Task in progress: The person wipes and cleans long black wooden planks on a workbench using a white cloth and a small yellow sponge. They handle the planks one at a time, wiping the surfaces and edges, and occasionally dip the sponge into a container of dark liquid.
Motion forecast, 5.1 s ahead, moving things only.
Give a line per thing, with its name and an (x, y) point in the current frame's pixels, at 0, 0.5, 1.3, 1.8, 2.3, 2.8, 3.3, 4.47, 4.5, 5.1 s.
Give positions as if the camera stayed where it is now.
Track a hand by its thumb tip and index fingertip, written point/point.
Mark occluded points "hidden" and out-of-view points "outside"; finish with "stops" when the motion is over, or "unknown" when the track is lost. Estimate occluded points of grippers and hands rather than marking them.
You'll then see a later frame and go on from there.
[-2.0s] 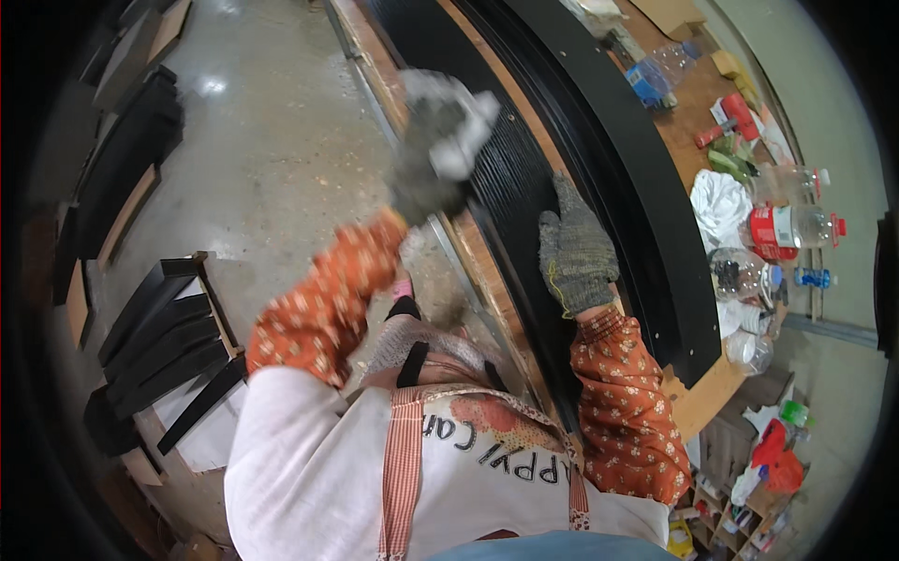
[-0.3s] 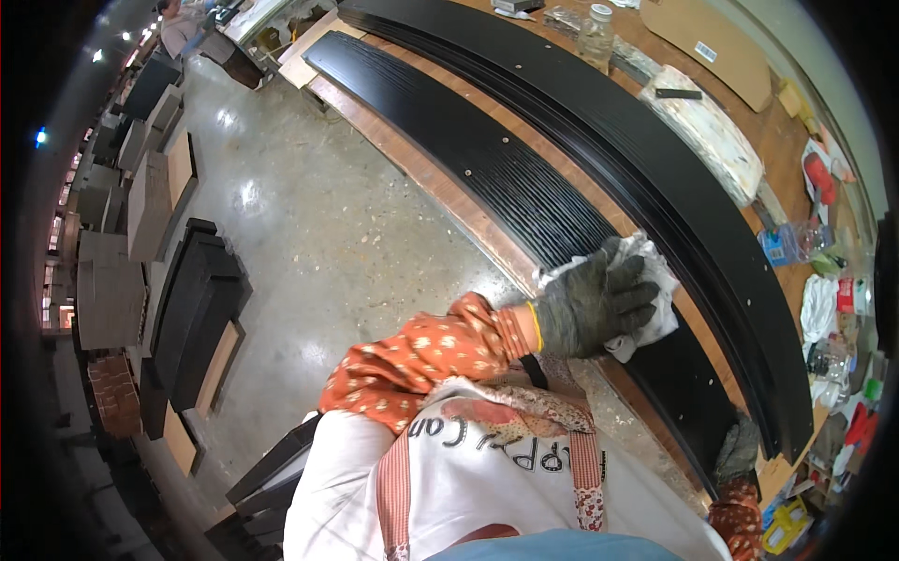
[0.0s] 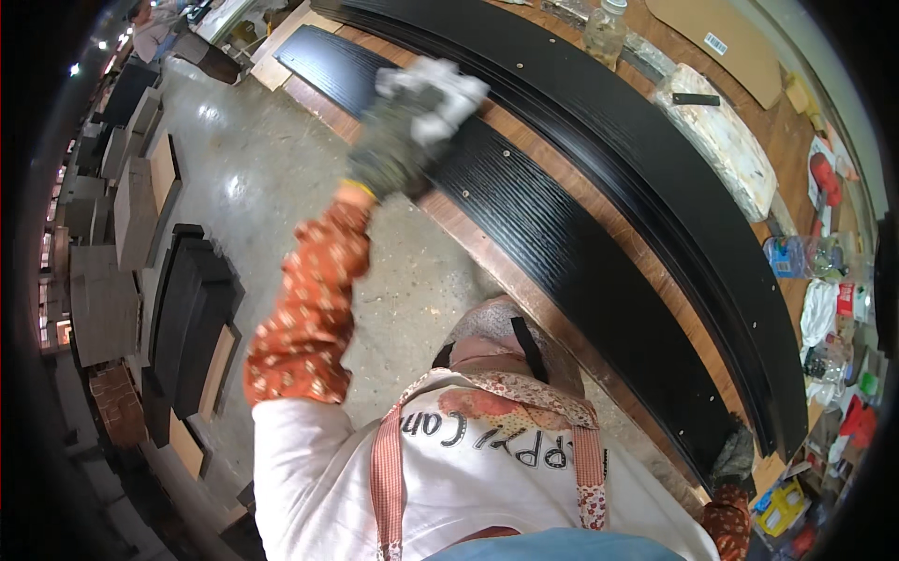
white wiping cloth: (438, 95) (579, 233) (502, 216) (411, 133) (422, 140) (273, 95) (238, 93) (292, 33) (287, 29) (328, 69)
left hand: (444, 138)/(453, 97) (564, 281)/(589, 240) (482, 253)/(489, 205) (429, 164)/(437, 135) (419, 177)/(417, 137) (249, 90)/(267, 78) (241, 98)/(244, 90) (315, 54)/(314, 25) (299, 48)/(298, 26) (326, 100)/(318, 69)
right hand: (734, 433)/(737, 416) (597, 316)/(633, 253) (581, 323)/(624, 250) (572, 308)/(612, 232) (567, 312)/(603, 228) (487, 235)/(512, 145) (387, 142)/(400, 74) (374, 135)/(390, 64) stops

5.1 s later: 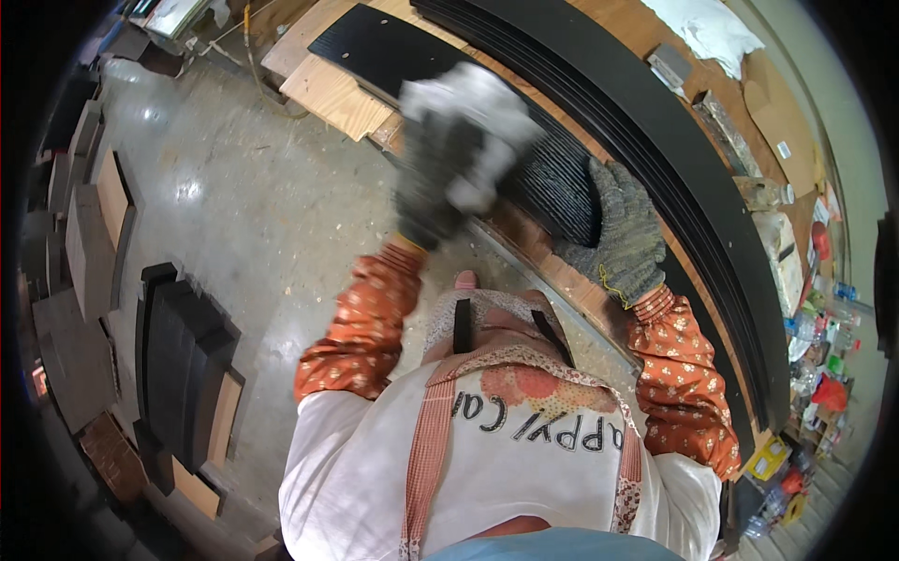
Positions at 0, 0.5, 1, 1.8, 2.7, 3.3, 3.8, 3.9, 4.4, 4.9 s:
white wiping cloth: (480, 123) (457, 142) (410, 241) (610, 286) (588, 447) (521, 456) (421, 399) (386, 383) (297, 257) (267, 142)
small black-stained yellow sponge: hidden hidden hidden hidden hidden (707, 421) (669, 253) (631, 216) (564, 184) (519, 193)
left hand: (472, 167)/(468, 121) (448, 182)/(444, 149) (445, 210)/(431, 173) (610, 300)/(617, 254) (587, 461)/(573, 453) (531, 462)/(516, 454) (408, 406)/(401, 400) (374, 387)/(371, 383) (287, 264)/(290, 265) (250, 138)/(257, 139)
right hand: (565, 243)/(597, 164) (542, 237)/(575, 174) (748, 338)/(769, 329) (785, 412)/(792, 409) (794, 377)/(795, 370) (717, 438)/(735, 385) (668, 255)/(667, 213) (628, 223)/(627, 181) (561, 212)/(565, 160) (517, 225)/(545, 187)

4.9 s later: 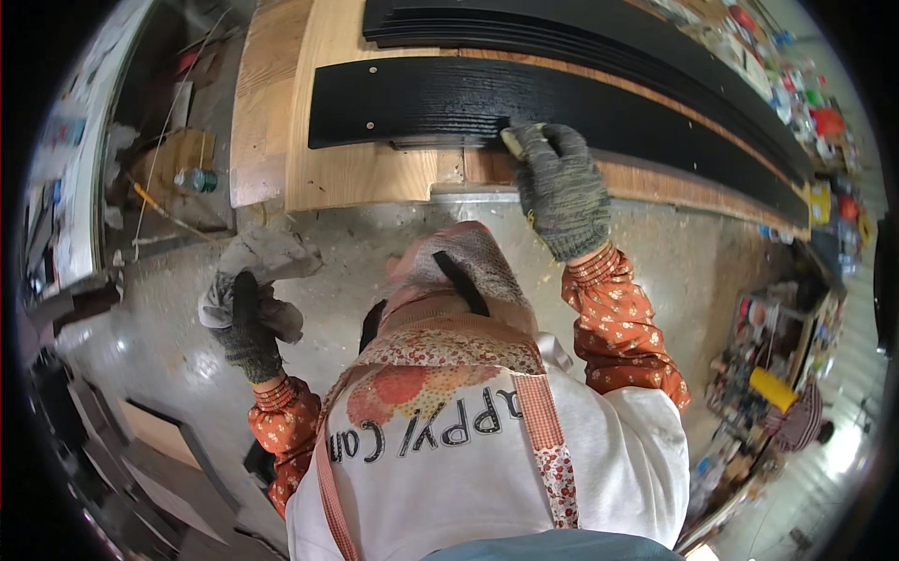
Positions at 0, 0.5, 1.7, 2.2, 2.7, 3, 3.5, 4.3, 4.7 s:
white wiping cloth: (261, 269) (246, 229) (192, 165) (290, 127) (637, 138) (687, 170) (743, 194) (789, 228) (721, 243)
small black-stained yellow sponge: (511, 139) (564, 153) (653, 187) (692, 206) (740, 205) (766, 218) (792, 237) (812, 220) (810, 218)
left hand: (245, 280)/(249, 276) (220, 239)/(216, 231) (158, 178)/(157, 155) (255, 156)/(243, 116) (632, 175)/(632, 143) (671, 207)/(693, 170) (725, 231)/(750, 201) (784, 246)/(794, 235) (707, 267)/(725, 240)
right hand: (528, 164)/(529, 119) (561, 173)/(570, 138) (647, 199)/(676, 178) (685, 210)/(705, 198) (737, 213)/(749, 199) (765, 224)/(772, 212) (789, 241)/(798, 234) (813, 223)/(812, 214) (811, 221)/(808, 210)

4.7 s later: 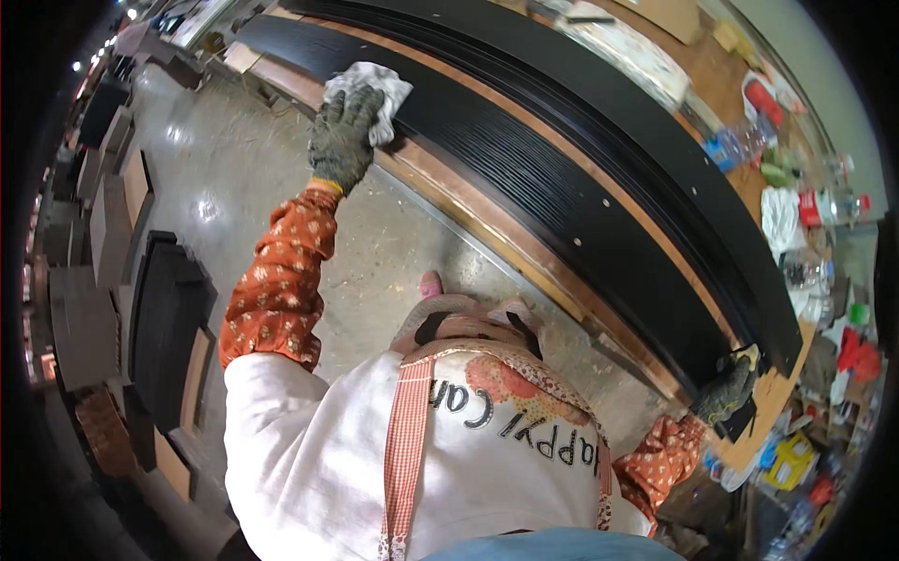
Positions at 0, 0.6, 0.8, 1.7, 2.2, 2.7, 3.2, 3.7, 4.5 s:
white wiping cloth: (371, 95) (409, 91) (311, 55) (234, 42) (223, 47) (215, 43) (246, 17) (270, 10) (376, 7)
small black-stained yellow sponge: (749, 356) (567, 129) (570, 131) (603, 117) (314, 27) (253, 37) (274, 22) (312, 17) (345, 151)
left hand: (365, 133)/(377, 94) (423, 139)/(428, 98) (329, 88)/(320, 53) (242, 59)/(240, 39) (235, 59)/(235, 41) (221, 57)/(222, 51) (254, 34)/(262, 16) (278, 18)/(286, 9) (400, 7)/(422, 1)
right hand: (747, 359)/(752, 346) (567, 134)/(581, 112) (570, 139)/(586, 118) (595, 117)/(627, 120) (314, 30)/(337, 10) (252, 46)/(262, 28) (266, 35)/(286, 17) (297, 22)/(325, 14) (335, 154)/(362, 166)

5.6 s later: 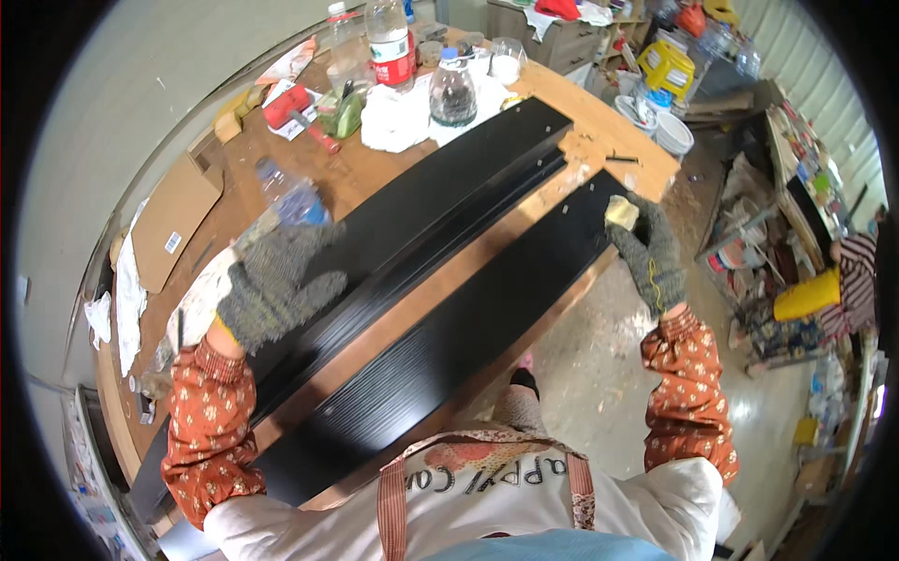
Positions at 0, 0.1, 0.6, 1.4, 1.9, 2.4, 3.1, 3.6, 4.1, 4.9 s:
small black-stained yellow sponge: (621, 213) (624, 165) (572, 151) (572, 151) (572, 151) (572, 151) (572, 151) (492, 134) (413, 126) (328, 531)
clear cut plastic bottle with green rim: (452, 93) (452, 93) (462, 78) (362, 157) (362, 157) (362, 157) (362, 157) (362, 157) (362, 157) hidden
thin dark scraper blade: hidden hidden (490, 44) (465, 65) (480, 49) (478, 98) (467, 100) (460, 101) (472, 78) outside
left hand: (336, 280)/(336, 230) (410, 162)/(404, 107) (445, 58)/(423, 35) (474, 126)/(434, 90) (461, 110)/(431, 101) (467, 147)/(423, 105) (573, 138)/(572, 113) (629, 166)/(630, 153) (440, 118)/(414, 103) outside/(298, 555)
right hand: (614, 232)/(624, 206) (615, 178)/(623, 153) (536, 86)/(527, 67) (470, 67)/(466, 63) (498, 57)/(488, 58) (490, 102)/(478, 101) (463, 111)/(458, 101) (462, 103)/(454, 104) (481, 78)/(477, 85) (346, 540)/(333, 526)

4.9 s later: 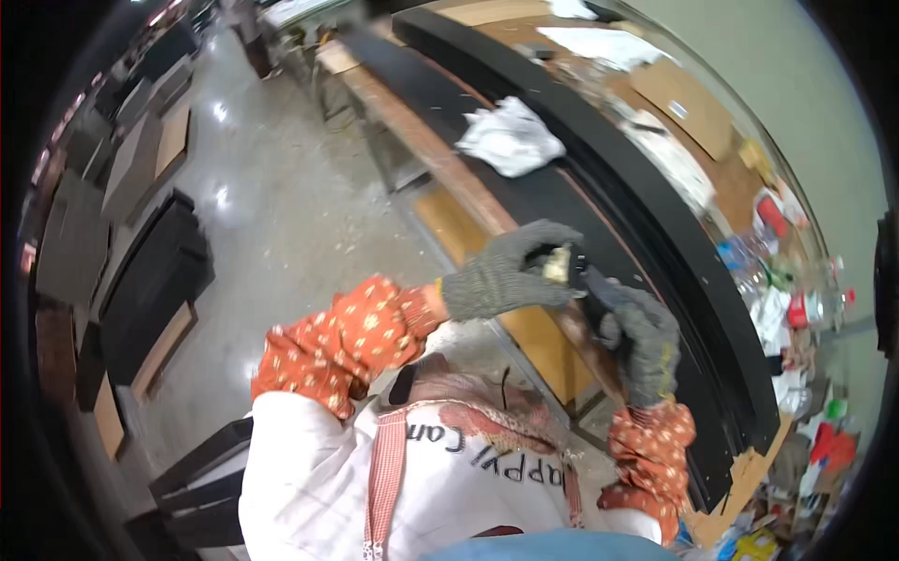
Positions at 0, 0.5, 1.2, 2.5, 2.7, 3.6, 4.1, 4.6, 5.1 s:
small black-stained yellow sponge: (565, 265) (292, 201) (275, 104) (348, 79) stops
thin dark scraper blade: (598, 285) (297, 176) (273, 87) (327, 63) stops
left hand: (581, 305)/(591, 238) (287, 203)/(277, 174) (259, 99)/(264, 82) (328, 61)/(340, 59) stops
right hand: (634, 302)/(621, 285) (316, 172)/(316, 169) (275, 92)/(280, 88) (313, 70)/(325, 63) stops

